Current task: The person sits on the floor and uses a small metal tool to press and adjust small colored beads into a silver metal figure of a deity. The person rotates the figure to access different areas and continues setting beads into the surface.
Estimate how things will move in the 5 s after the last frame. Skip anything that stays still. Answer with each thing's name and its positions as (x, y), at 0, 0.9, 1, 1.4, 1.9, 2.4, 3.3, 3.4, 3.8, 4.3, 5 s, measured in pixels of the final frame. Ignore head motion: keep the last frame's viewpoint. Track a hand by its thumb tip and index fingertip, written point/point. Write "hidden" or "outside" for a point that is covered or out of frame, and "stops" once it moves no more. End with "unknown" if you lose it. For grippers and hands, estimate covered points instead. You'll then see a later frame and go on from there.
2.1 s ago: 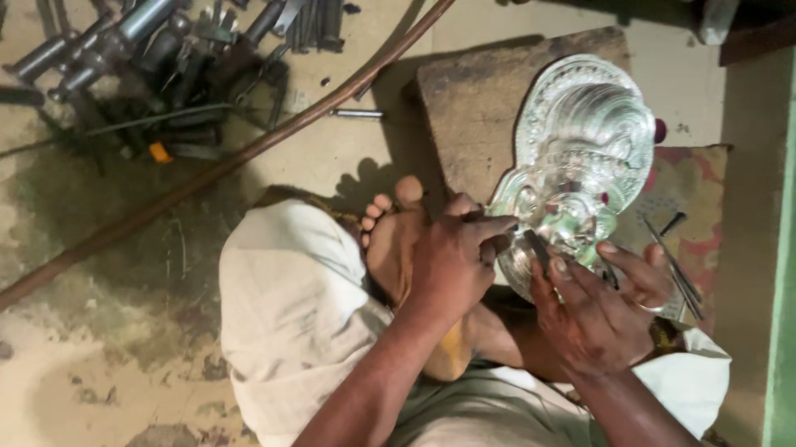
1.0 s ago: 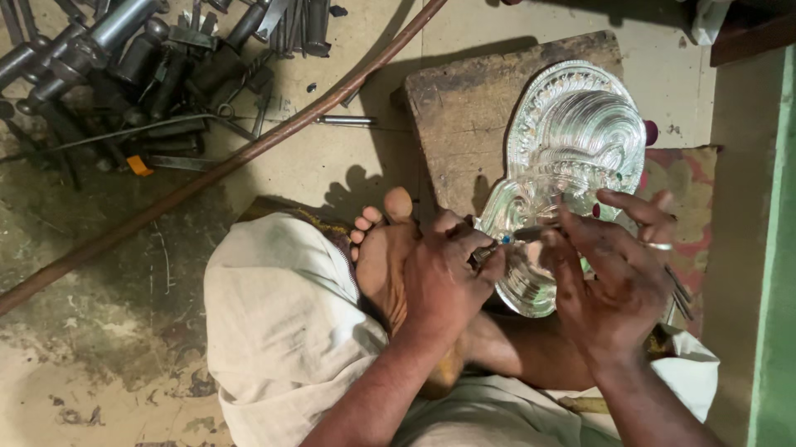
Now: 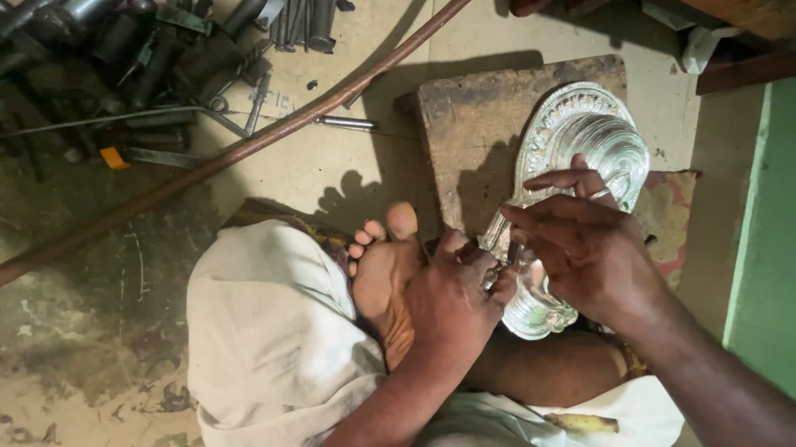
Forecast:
small steel setting tool: (514, 250) (513, 240) (508, 244) (509, 241) (511, 246) (545, 254) (543, 267) (538, 269) (526, 280) (568, 278) (528, 258)
left hand: (505, 276)/(490, 264) (506, 278)/(493, 261) (506, 277)/(491, 268) (505, 278)/(494, 258) (504, 275)/(493, 263) (498, 277)/(506, 257) (496, 278)/(500, 257) (494, 282)/(504, 256) (488, 282)/(506, 255) (503, 286)/(507, 257) (497, 274)/(487, 263)
right hand: (524, 236)/(503, 214) (526, 233)/(507, 210) (528, 235)/(504, 211) (524, 227)/(504, 202) (519, 235)/(506, 209) (561, 260)/(571, 248) (549, 273)/(567, 259) (547, 286)/(562, 278) (530, 301)/(542, 302) (569, 290)/(584, 284) (539, 255)/(549, 235)

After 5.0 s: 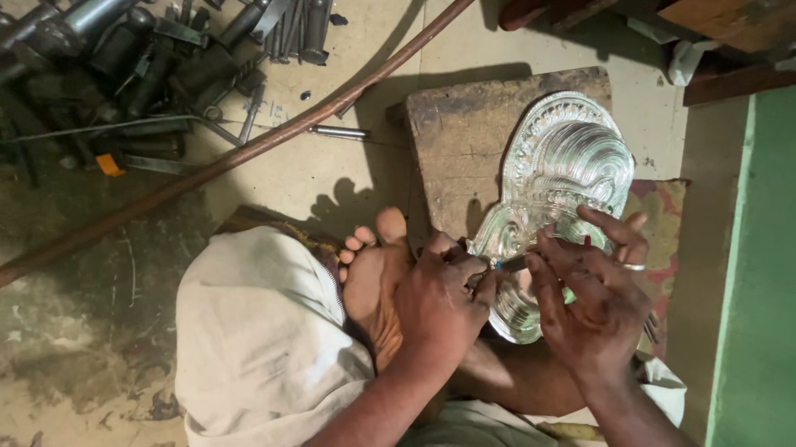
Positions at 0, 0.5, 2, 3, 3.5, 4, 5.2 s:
silver deity face mask: (555, 210) (546, 207) (542, 204) (544, 202) (562, 218) (561, 207) (643, 217)
small steel setting tool: (519, 262) (507, 238) (508, 239) (531, 248) (544, 296) (553, 327) hidden
left hand: (490, 279)/(479, 268) (495, 278)/(483, 267) (490, 273)/(476, 257) (482, 273)/(483, 250) (478, 269)/(466, 218) (447, 219)/(441, 214) (490, 249)/(507, 206)
right hand: (530, 260)/(539, 240) (517, 226)/(511, 211) (524, 236)/(524, 211) (546, 251)/(558, 237) (565, 346)/(552, 344) (579, 294)/(559, 299) (708, 375)/(651, 333)

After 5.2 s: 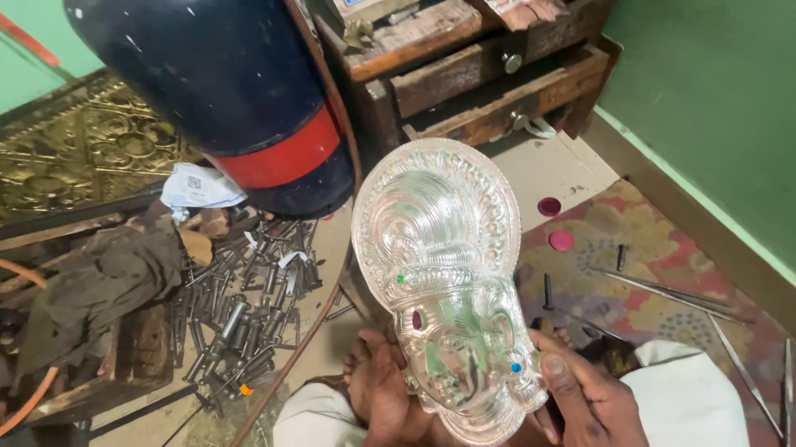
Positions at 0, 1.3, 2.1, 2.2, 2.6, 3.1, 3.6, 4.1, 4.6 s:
silver deity face mask: (448, 286) (475, 285) (481, 272) (479, 268) (489, 269) (490, 307) (408, 251) (476, 320) (480, 308)
left hand: (357, 336)/(394, 312) (407, 319)/(456, 295) (395, 322)/(457, 294) (394, 325)/(458, 294) (388, 324)/(455, 291) (410, 326)/(460, 305) (367, 325)/(368, 297) (412, 325)/(438, 329) (439, 331)/(475, 318)
right hand: (552, 359)/(529, 347) (559, 343)/(536, 326) (594, 320)/(565, 321) (597, 320)/(566, 318) (620, 326)/(580, 323) (603, 349)/(580, 354) (574, 353)/(538, 365) (572, 404)/(572, 403) (503, 429)/(541, 421)

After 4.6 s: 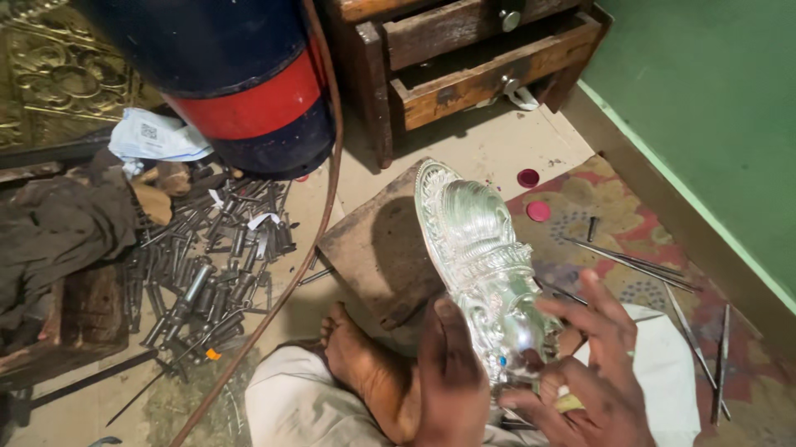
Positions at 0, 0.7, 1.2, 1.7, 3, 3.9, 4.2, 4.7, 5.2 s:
silver deity face mask: (483, 279) (492, 280) (500, 293) (507, 290) (483, 363) (423, 372) (420, 371) (430, 373) (425, 375)
small steel setting tool: (522, 368) (527, 368) hidden hidden hidden (392, 373) hidden hidden hidden
left hand: (440, 305)/(476, 289) (448, 307)/(478, 297) (431, 313)/(467, 299) (450, 312)/(495, 302) (393, 320)/(424, 351) (387, 391)/(387, 386) (387, 392)/(379, 388) (401, 399)/(381, 388) (399, 396)/(371, 382)
right hand: (505, 402)/(545, 394) (496, 397)/(532, 384) (522, 381)/(516, 360) (525, 389)/(519, 376) outside/(598, 422) (397, 362)/(389, 338) (394, 365)/(386, 341) (386, 360)/(368, 342) (394, 392)/(352, 366)

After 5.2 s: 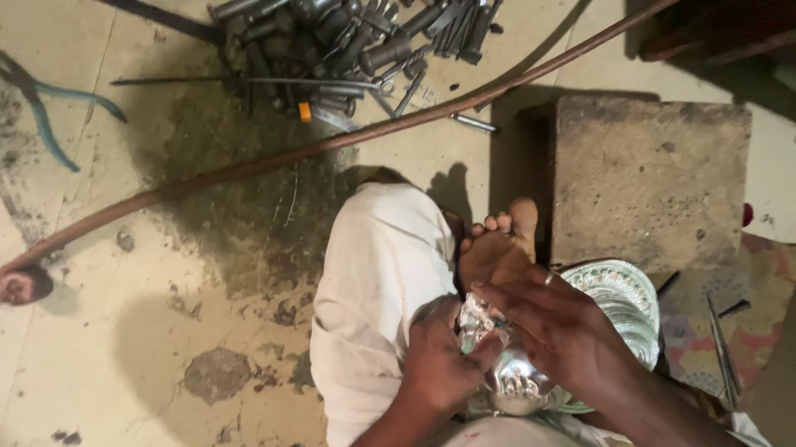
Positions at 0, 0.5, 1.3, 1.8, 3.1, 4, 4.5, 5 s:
silver deity face mask: (556, 339) (554, 342) (556, 341) (561, 343) (562, 340) (555, 349) (550, 345) (538, 352)
small steel setting tool: hidden hidden hidden (526, 315) (523, 300) (538, 334) (508, 333) (510, 339)
left hand: (497, 335)/(458, 295) (496, 337)/(467, 303) (498, 337)/(464, 306) (490, 323)/(492, 326) (487, 324)/(488, 328) (481, 323)/(500, 324) stops
right hand: (511, 337)/(491, 282) (514, 352)/(473, 291) (527, 323)/(488, 282) (553, 325)/(552, 288) (543, 302)/(538, 267) (554, 352)/(563, 323) (549, 398)/(530, 368) (546, 383)/(529, 348)

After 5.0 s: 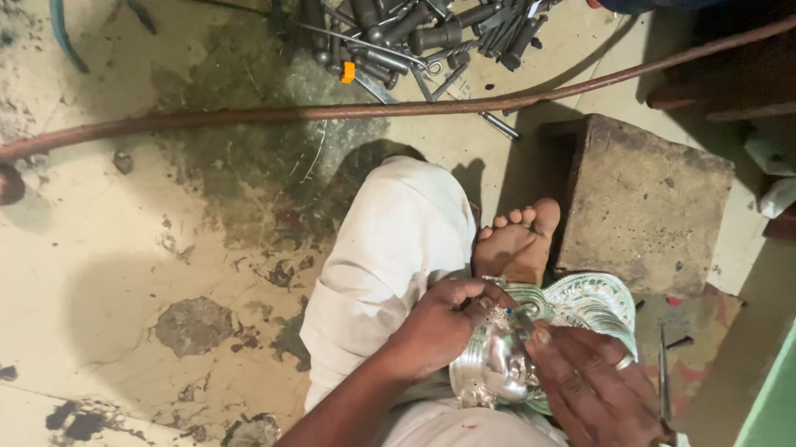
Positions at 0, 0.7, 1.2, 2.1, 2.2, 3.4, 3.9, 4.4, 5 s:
silver deity face mask: (541, 343) (533, 350) (526, 352) (526, 351) (525, 345) (525, 348) (541, 341) (545, 336) (543, 333)
small steel setting tool: (524, 325) (503, 322) (522, 322) (507, 324) (499, 312) (560, 322) (553, 322) (527, 311) (525, 310)
left hand: (493, 305)/(509, 312) (495, 310)/(513, 313) (491, 312)/(507, 317) (491, 309)/(510, 316) (491, 307)/(510, 313) (484, 310)/(503, 315) (493, 317)/(496, 303) stops
right hand: (548, 370)/(546, 335) (520, 362)/(504, 331) (538, 353)/(513, 330) (520, 340)/(513, 318) (521, 352)/(508, 316) (581, 341)/(591, 310) (574, 332)/(585, 313) (548, 317)/(555, 295) (548, 319)/(565, 298)

